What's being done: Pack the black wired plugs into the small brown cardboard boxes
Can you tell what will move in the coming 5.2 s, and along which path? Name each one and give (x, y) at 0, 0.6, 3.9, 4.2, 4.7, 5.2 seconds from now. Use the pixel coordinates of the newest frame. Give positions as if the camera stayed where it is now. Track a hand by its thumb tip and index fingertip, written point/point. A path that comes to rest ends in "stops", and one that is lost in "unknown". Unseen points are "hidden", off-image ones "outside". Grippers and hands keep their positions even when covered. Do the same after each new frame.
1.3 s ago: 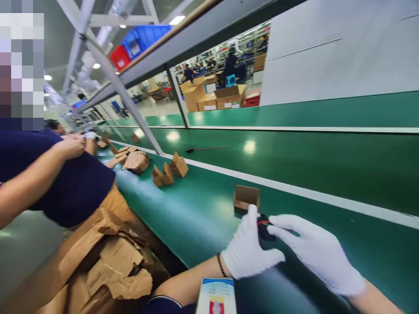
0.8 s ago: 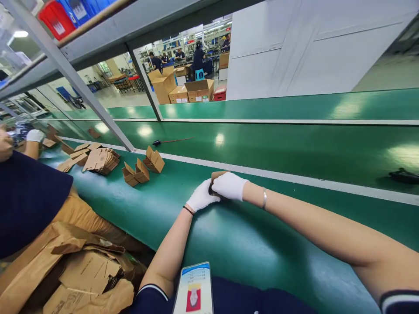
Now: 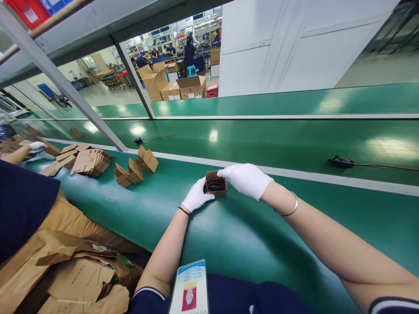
small brown cardboard box: (216, 183) (215, 182) (159, 136) stops
black wired plug: hidden hidden (257, 189) (218, 190) (229, 203) (216, 190)
left hand: (214, 195)/(213, 179) (213, 195)/(211, 180) (277, 199)/(252, 176) (235, 190)/(225, 182) (243, 209)/(235, 186) (230, 191)/(219, 178)
right hand: (229, 178)/(224, 179) (223, 196)/(217, 187) unknown

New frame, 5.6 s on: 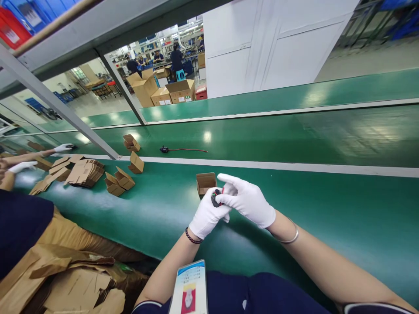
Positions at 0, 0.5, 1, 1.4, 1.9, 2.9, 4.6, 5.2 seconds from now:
small brown cardboard box: (206, 184) (206, 184) (206, 184) (206, 184) (206, 184) (206, 184) (207, 166) (212, 170)
black wired plug: (217, 198) (202, 194) (201, 196) (203, 195) (201, 181) hidden hidden (239, 134)
left hand: (235, 203)/(226, 194) (213, 193)/(202, 186) (214, 197)/(187, 187) (213, 194)/(203, 183) (199, 182)/(197, 175) (197, 187)/(198, 178) (208, 170)/(210, 166) (212, 179)/(205, 167)
right hand: (218, 192)/(216, 182) (211, 199)/(206, 191) (207, 199)/(202, 192) (207, 198)/(203, 191) (204, 178)/(203, 179) (205, 185)/(205, 183) (209, 174)/(210, 175) (223, 171)/(220, 170)

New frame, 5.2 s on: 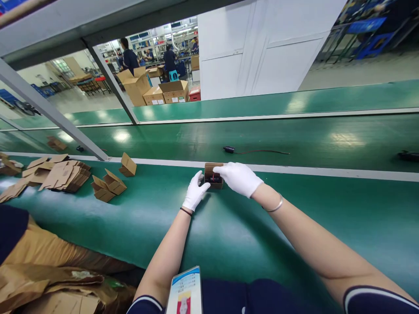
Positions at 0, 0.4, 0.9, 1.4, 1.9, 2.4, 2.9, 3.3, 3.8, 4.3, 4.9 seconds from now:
small brown cardboard box: (213, 175) (215, 173) (210, 170) (208, 171) (219, 170) (242, 141) (244, 135) stops
small brown cardboard box: (128, 166) (128, 166) (128, 166) (128, 166) (128, 166) (133, 161) (137, 157) (204, 202) (202, 211) stops
black wired plug: (409, 156) (409, 156) (409, 156) (409, 156) (409, 156) (409, 156) (319, 151) (293, 149) (256, 182) (239, 191) (265, 218)
left hand: (208, 182)/(201, 170) (201, 169)/(206, 163) (205, 176)/(203, 166) (208, 176)/(207, 166) (212, 176)/(211, 168) (141, 160)/(137, 152) (134, 154)/(131, 154) (194, 179)/(202, 183) (234, 188)/(224, 172) (237, 194)/(232, 178) (255, 233)/(237, 180)
right hand: (220, 175)/(217, 173) (214, 189)/(209, 184) (214, 185)/(209, 180) (209, 177)/(210, 177) (212, 185)/(211, 184) (240, 150)/(241, 150) (280, 145)/(277, 139) (276, 157)/(278, 154) (225, 187)/(223, 173) (260, 205)/(248, 210) (238, 176)/(236, 178)

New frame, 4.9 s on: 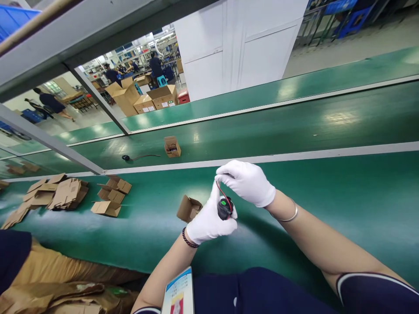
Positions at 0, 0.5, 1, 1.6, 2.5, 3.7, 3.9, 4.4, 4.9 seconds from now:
small brown cardboard box: (189, 209) (189, 209) (189, 209) (189, 209) (189, 209) (185, 199) (185, 199) stops
black wired plug: (225, 208) (196, 189) (201, 214) (178, 192) (173, 200) hidden hidden hidden (161, 209)
left hand: (238, 223)/(220, 176) (208, 193)/(203, 182) (232, 220)/(219, 182) (199, 186)/(196, 180) (214, 195)/(196, 180) (196, 210)/(188, 199) (195, 209)/(188, 200) (193, 208)/(187, 199) (195, 209)/(188, 194)
right hand: (218, 172)/(218, 174) (217, 196)/(212, 195) (225, 167)/(222, 166) (216, 203)/(215, 205) (208, 194)/(202, 190) (191, 201)/(193, 205) (191, 204)/(191, 206) (191, 205)/(189, 205) (204, 206)/(197, 198)

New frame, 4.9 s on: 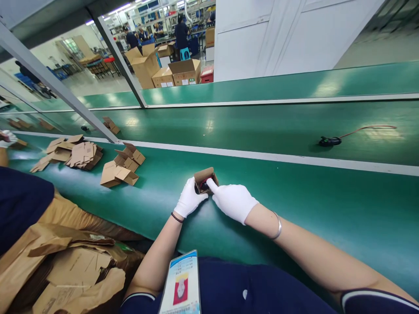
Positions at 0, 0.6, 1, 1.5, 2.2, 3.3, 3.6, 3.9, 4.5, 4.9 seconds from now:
small brown cardboard box: (206, 181) (206, 156) (212, 129) (199, 111) stops
black wired plug: (205, 186) (205, 157) (212, 131) (198, 113) (198, 113) (198, 113) (198, 113) (198, 113) hidden hidden
small brown cardboard box: (126, 176) (126, 176) (119, 173) (149, 177) (230, 180) (214, 173) stops
black wired plug: hidden hidden hidden hidden outside outside (402, 128) (349, 145) (280, 170) (283, 187)
left hand: (206, 193)/(201, 178) (192, 184)/(182, 167) (131, 173)/(108, 171) (152, 176)/(137, 169) (226, 192)/(205, 168) (251, 218)/(261, 213) (252, 215)/(263, 207) (282, 190)/(265, 160) (240, 170)/(242, 165) (259, 197)/(247, 171)
right hand: (217, 193)/(211, 184) (218, 165)/(220, 166) (215, 144)/(215, 143) (225, 179)/(220, 174) (233, 171)/(225, 172) (418, 144)/(402, 139) (385, 135)/(380, 138) (308, 159)/(303, 160) (274, 184)/(269, 185) (242, 168)/(241, 174)

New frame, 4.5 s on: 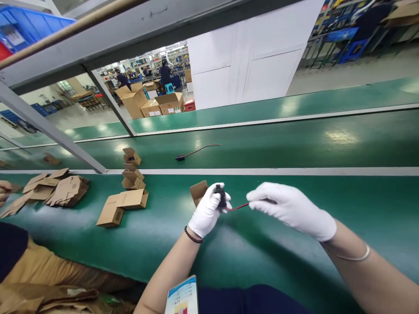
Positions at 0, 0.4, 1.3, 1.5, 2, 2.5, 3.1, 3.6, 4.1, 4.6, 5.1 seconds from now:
small brown cardboard box: (199, 193) (199, 193) (199, 193) (199, 193) (199, 193) (198, 194) (198, 195) (201, 192) (203, 154) (184, 154) (184, 154)
black wired plug: (220, 197) (231, 209) (216, 206) (204, 203) (194, 199) (194, 199) (193, 199) (196, 196) (202, 158) (184, 157) (184, 157)
small brown cardboard box: (133, 199) (133, 199) (133, 199) (133, 199) (133, 199) (133, 199) (133, 199) (133, 199) (132, 200) (176, 200) (177, 206)
left hand: (219, 191)/(223, 185) (240, 215)/(228, 190) (225, 204)/(219, 194) (216, 200)/(210, 188) (206, 209)/(177, 187) (202, 209)/(197, 195) (204, 208)/(198, 193) (202, 209)/(191, 187) (143, 199)/(126, 194) (167, 205)/(168, 199) (157, 194)/(175, 188)
right hand: (249, 201)/(247, 201) (223, 188)/(223, 193) (218, 196)/(216, 196) (211, 206)/(207, 195) (203, 188)/(201, 190) (201, 200)/(201, 202) (205, 205)/(203, 206) (211, 200)/(211, 199) (207, 162)/(206, 160) (184, 203)/(183, 192) (188, 218)/(175, 212)

